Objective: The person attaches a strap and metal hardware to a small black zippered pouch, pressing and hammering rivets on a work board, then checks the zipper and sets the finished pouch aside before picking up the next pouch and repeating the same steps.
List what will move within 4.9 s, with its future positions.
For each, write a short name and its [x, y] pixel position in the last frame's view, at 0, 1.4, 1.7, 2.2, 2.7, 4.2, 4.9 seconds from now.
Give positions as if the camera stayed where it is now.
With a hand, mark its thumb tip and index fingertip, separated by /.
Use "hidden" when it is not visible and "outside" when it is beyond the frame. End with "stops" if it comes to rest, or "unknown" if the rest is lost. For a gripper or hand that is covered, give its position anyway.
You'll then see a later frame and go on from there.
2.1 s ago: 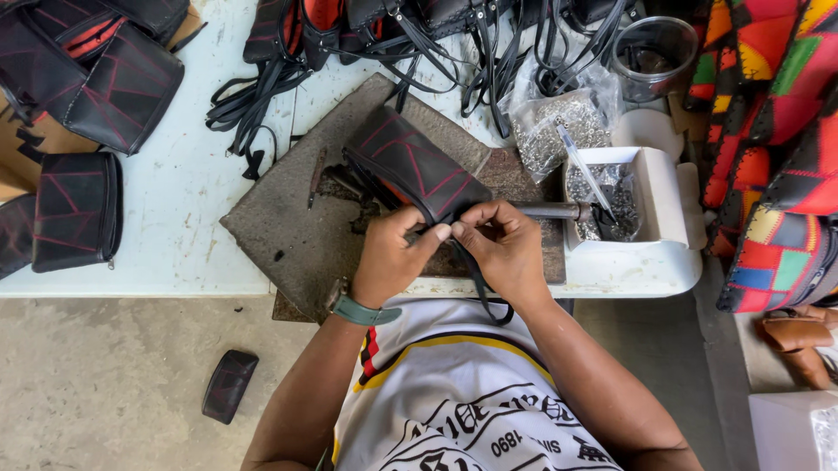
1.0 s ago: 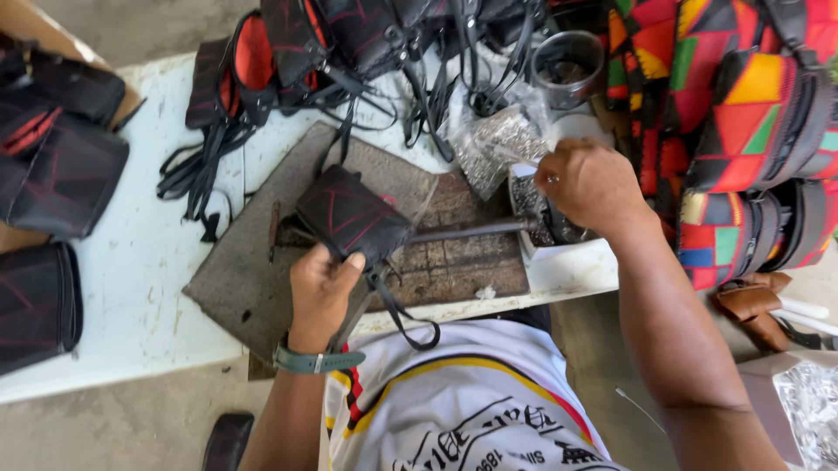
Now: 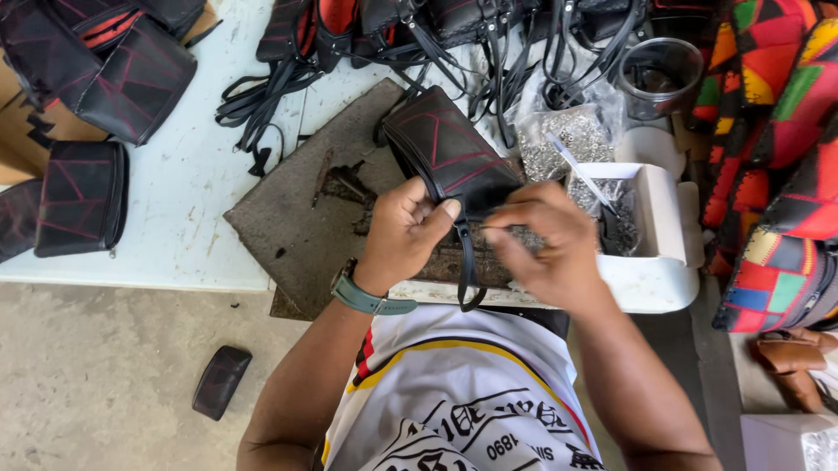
black zippered pouch with red stitching and wrist strap: [448, 154] [457, 174] [466, 193] [449, 184] [451, 184] [449, 189] [456, 193]
left hand: [454, 207]/[455, 200] [471, 240]/[472, 232] [449, 229]/[451, 223] [454, 239]/[450, 235] [439, 237]/[445, 226] [440, 241]/[443, 230] [439, 235]/[445, 180]
right hand: [505, 226]/[506, 221] [486, 242]/[515, 192] [469, 248]/[493, 191] [466, 240]/[488, 192] [452, 245]/[478, 196] [453, 250]/[481, 200] [452, 264]/[490, 218]

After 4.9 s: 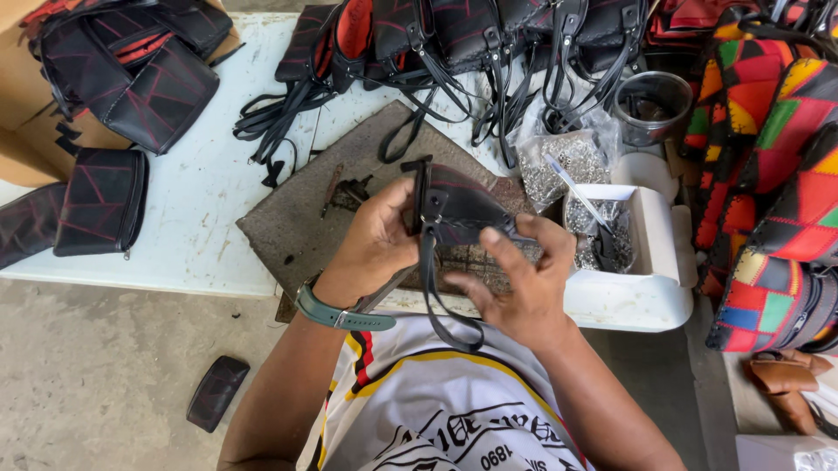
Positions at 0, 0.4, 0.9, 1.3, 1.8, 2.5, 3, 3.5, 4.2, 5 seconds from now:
black zippered pouch with red stitching and wrist strap: [458, 207] [482, 203] [485, 200] [484, 190] [479, 189] [482, 190] [491, 194] [497, 192] [502, 188] [505, 191]
left hand: [441, 246]/[448, 194] [469, 228]/[457, 219] [480, 233]/[472, 222] [481, 216]/[475, 211] [478, 221]/[462, 222] [472, 206]/[474, 202] [477, 197]/[481, 204] [484, 207]/[485, 205] [481, 208]/[470, 205] [476, 216]/[479, 212]
right hand: [453, 275]/[489, 231] [519, 176]/[526, 166] [496, 224]/[508, 208] [501, 216]/[504, 202] [488, 222]/[494, 208] [495, 212]/[504, 193] [506, 204]/[516, 189] [508, 217]/[510, 204] [499, 203]/[523, 179] [501, 209]/[518, 168]

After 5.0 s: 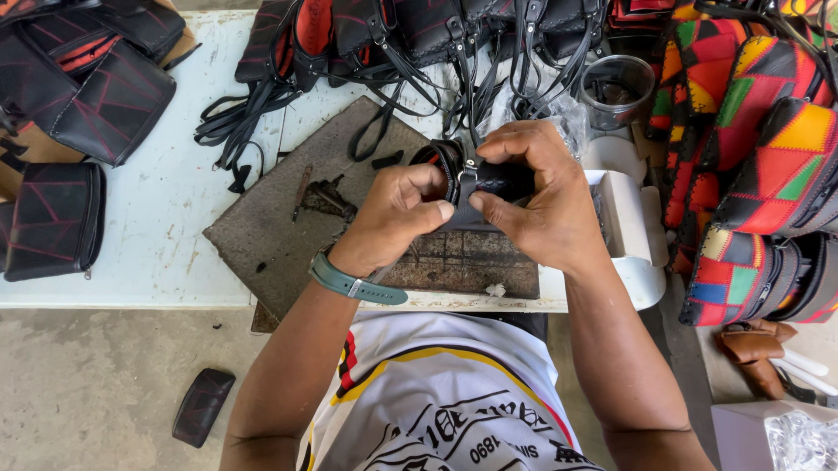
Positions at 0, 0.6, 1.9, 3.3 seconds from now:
black zippered pouch with red stitching and wrist strap: [477, 183] [473, 182] [477, 180] [435, 163]
left hand: [450, 210]/[453, 205] [455, 208]/[453, 207] [462, 206]/[448, 207] [417, 189]/[407, 193]
right hand: [474, 202]/[487, 159] [475, 204]/[484, 157] [481, 206]/[485, 153] [581, 208]/[587, 204]

